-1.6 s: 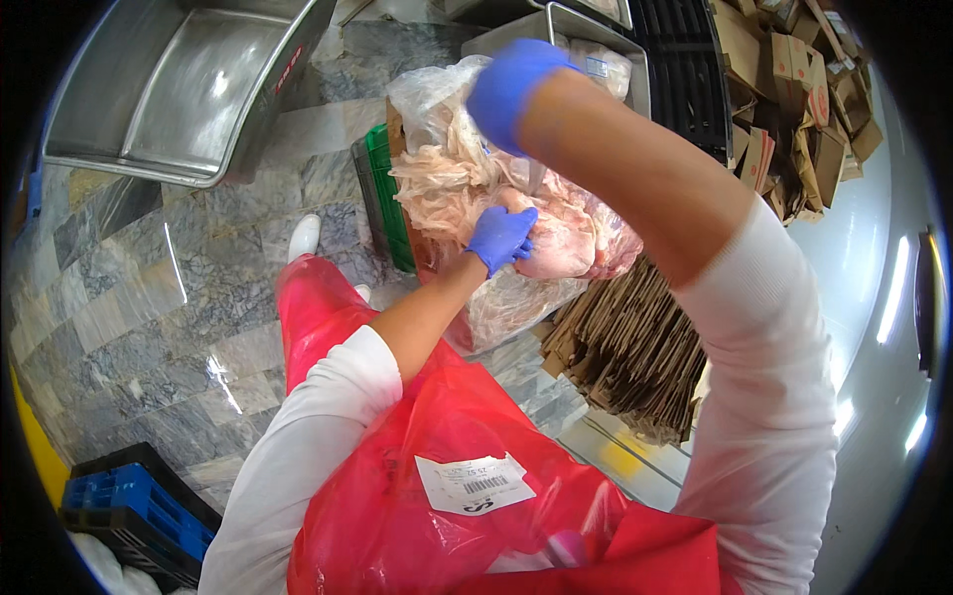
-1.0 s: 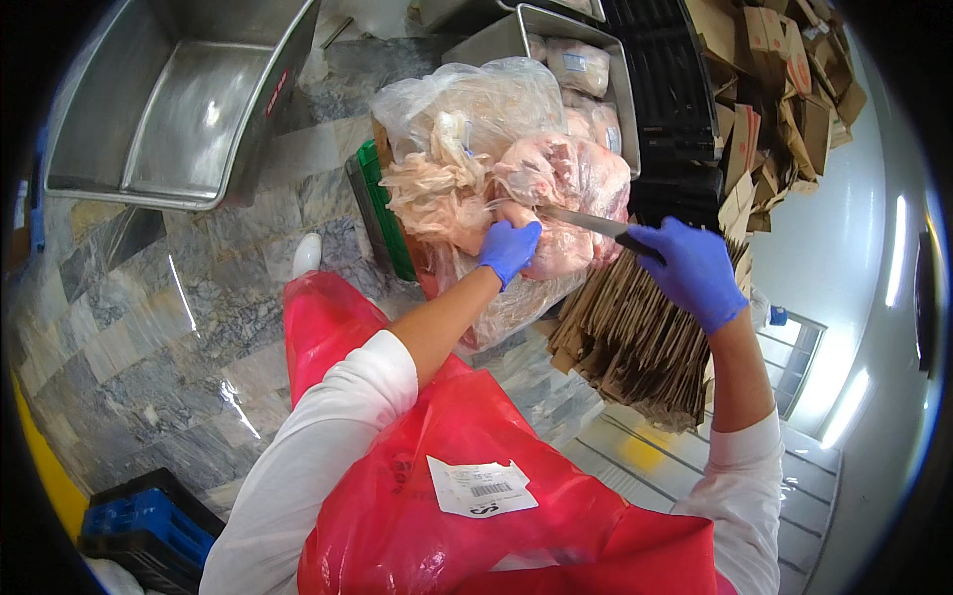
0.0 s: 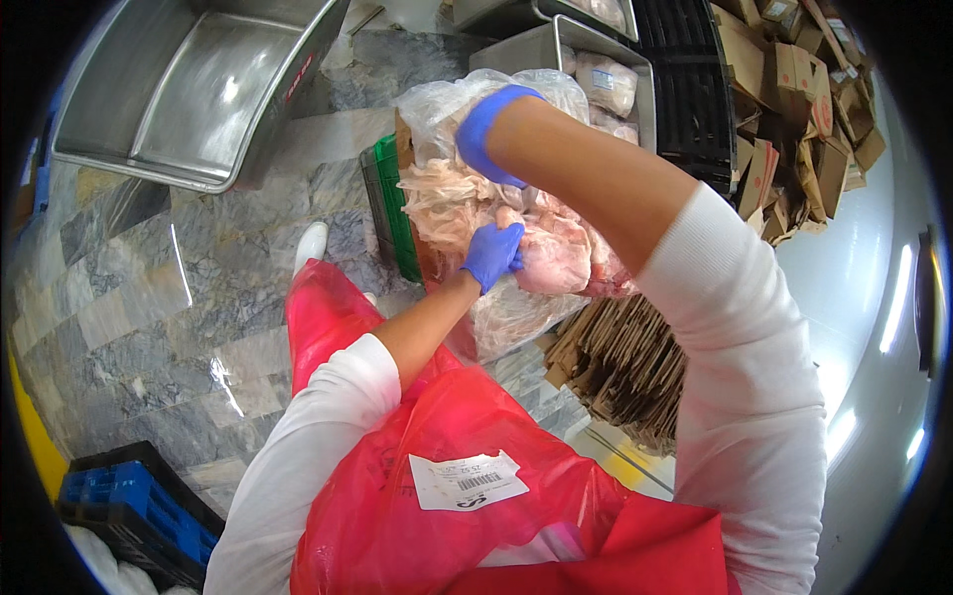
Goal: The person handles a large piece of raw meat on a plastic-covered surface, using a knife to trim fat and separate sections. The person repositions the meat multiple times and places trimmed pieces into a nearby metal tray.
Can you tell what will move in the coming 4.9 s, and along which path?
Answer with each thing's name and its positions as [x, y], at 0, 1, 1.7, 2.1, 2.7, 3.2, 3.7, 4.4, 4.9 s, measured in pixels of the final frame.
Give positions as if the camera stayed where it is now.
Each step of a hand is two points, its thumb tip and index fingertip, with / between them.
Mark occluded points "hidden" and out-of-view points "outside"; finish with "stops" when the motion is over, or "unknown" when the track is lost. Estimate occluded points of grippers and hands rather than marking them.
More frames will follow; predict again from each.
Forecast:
black-handled knife: [638, 252] [670, 262] [631, 254] [634, 257] [614, 254] [610, 256] [611, 260] [612, 250] [666, 265]
crumpled plastic meat wrapper: [444, 201] [454, 184] [452, 184] [456, 149] [451, 136] [455, 156] [454, 150] [455, 143] [463, 136]
left hand: [520, 222]/[520, 236] [512, 223]/[504, 225] [510, 238]/[500, 206] [508, 191]/[526, 148] [514, 161]/[512, 156] [518, 223]/[530, 209] [507, 227]/[509, 227] [518, 207]/[513, 213] [538, 206]/[530, 207]
right hand: [502, 168]/[493, 159] [665, 300]/[662, 284] [637, 304]/[639, 275] [637, 305]/[641, 279] [638, 315]/[644, 283] [639, 319]/[647, 286] [644, 328]/[647, 296] [642, 322]/[643, 295] [678, 351]/[683, 325]

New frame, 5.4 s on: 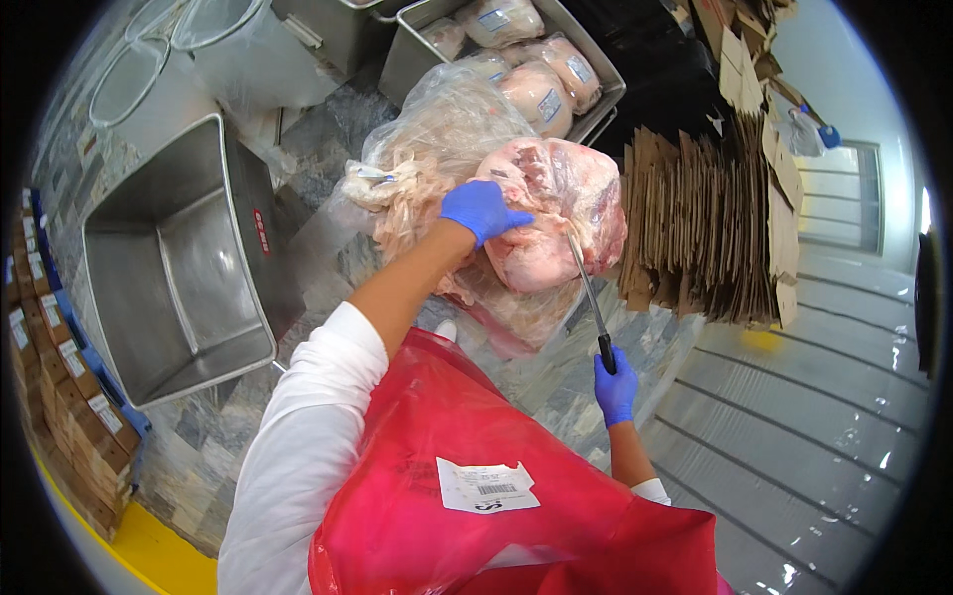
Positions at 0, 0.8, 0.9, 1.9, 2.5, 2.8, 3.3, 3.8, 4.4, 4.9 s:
black-handled knife: [593, 302] [611, 338] [602, 301] [588, 271] stops
large raw pork leg with skin flap: [552, 211] [552, 208] [552, 208] [532, 210] [557, 213] [482, 208] [310, 266] [218, 263] stops
crumpled plastic meat wrapper: [399, 201] [417, 212] [436, 218] [472, 157] [472, 157] [472, 157] [472, 157] [472, 157] [484, 232] [577, 134]
left hand: [525, 219]/[495, 201] [347, 167]/[335, 158] [416, 209]/[392, 194] [442, 167]/[468, 172] [472, 172]/[491, 171] [390, 203]/[403, 190] [254, 317]/[250, 301] [316, 276]/[277, 253] [422, 226]/[419, 192] [487, 103]/[477, 72]
right hand: [598, 358]/[607, 347] [572, 371]/[572, 374] [559, 331]/[567, 327] [600, 225]/[575, 213] [628, 237]/[615, 225] [573, 193]/[549, 190] [374, 200]/[359, 211] [393, 308]/[392, 278] [536, 353]/[538, 340] [517, 287]/[517, 265]

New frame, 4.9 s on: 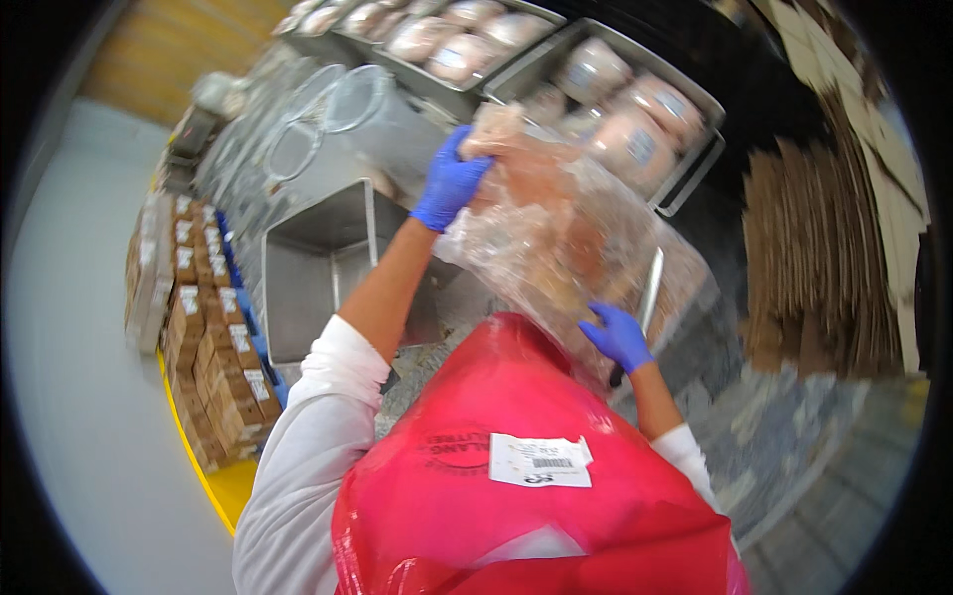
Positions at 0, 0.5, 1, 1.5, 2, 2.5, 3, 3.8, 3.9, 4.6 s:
black-handled knife: [648, 305] [648, 305] [648, 305] [648, 305] [648, 305] [640, 292] [639, 291] [632, 278] [627, 274] [534, 150]
crumpled plastic meat wrapper: [514, 161] [361, 77] [336, 74] hidden hidden hidden hidden hidden hidden hidden
plastic-covered work board: [573, 253] [573, 253] [573, 253] [573, 253] [573, 253] [573, 253] [573, 253] [544, 250] [539, 247] [452, 209]
left hand: [491, 156]/[484, 134] [340, 54]/[341, 47] [338, 68]/[332, 70] [507, 254]/[518, 228] [573, 243]/[587, 210] [503, 191]/[503, 168] [518, 216]/[513, 175] [444, 261]/[439, 269] [438, 260]/[434, 269] [380, 284]/[382, 302]
right hand: [582, 325]/[593, 306] [602, 329]/[616, 320] [588, 333]/[603, 329] [616, 307]/[634, 301] [603, 375]/[636, 370] [613, 360]/[630, 364] [616, 360]/[632, 367] [629, 345]/[643, 346] [625, 342]/[640, 342] [550, 195]/[572, 191]

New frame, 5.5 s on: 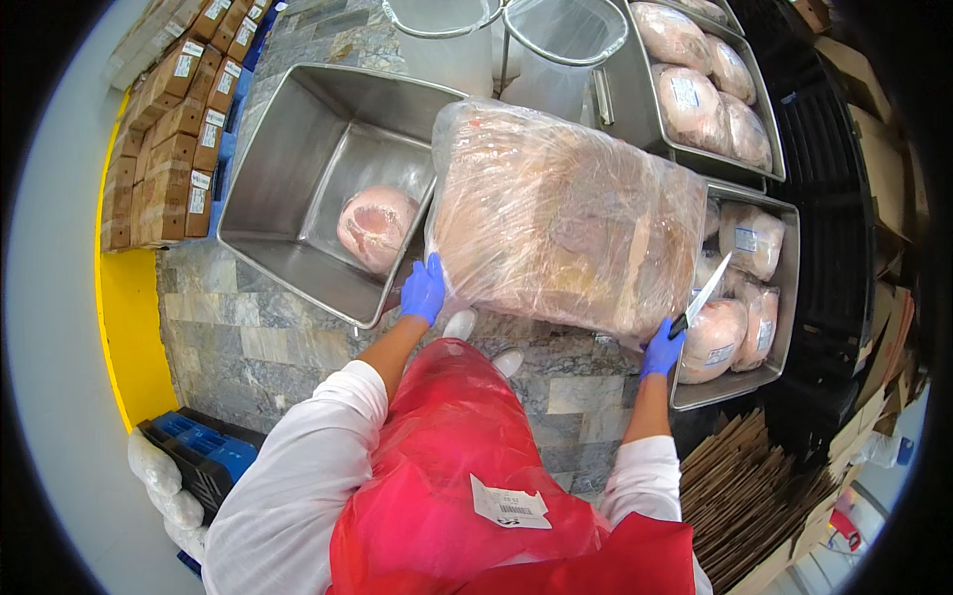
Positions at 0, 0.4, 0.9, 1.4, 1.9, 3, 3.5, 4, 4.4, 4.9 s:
black-handled knife: [700, 297] [699, 245] [666, 242] [672, 184] stops
plastic-covered work board: [566, 223] [567, 193] [574, 188] stops
large wrapped pork leg with blue label: [710, 341] [710, 341] [710, 341] [710, 341] [710, 341] [679, 332] [682, 320] [679, 319] [696, 322] [725, 355]
left hand: [430, 258]/[420, 274] [434, 229]/[433, 246] [363, 346]/[355, 347] [464, 191]/[453, 204] [667, 258]/[667, 246] [661, 284]/[653, 301] [656, 250]/[643, 271] [653, 257]/[654, 273] [668, 262]/[664, 272] [697, 283]/[694, 291]
right hand: [665, 315]/[673, 315] [676, 282]/[684, 285] [643, 283]/[657, 275] [676, 295]/[692, 290] [699, 376]/[696, 378] [698, 351]/[690, 349] [705, 349]/[692, 355] [702, 349]/[687, 349] [716, 357]/[704, 352] [737, 403]/[736, 397]

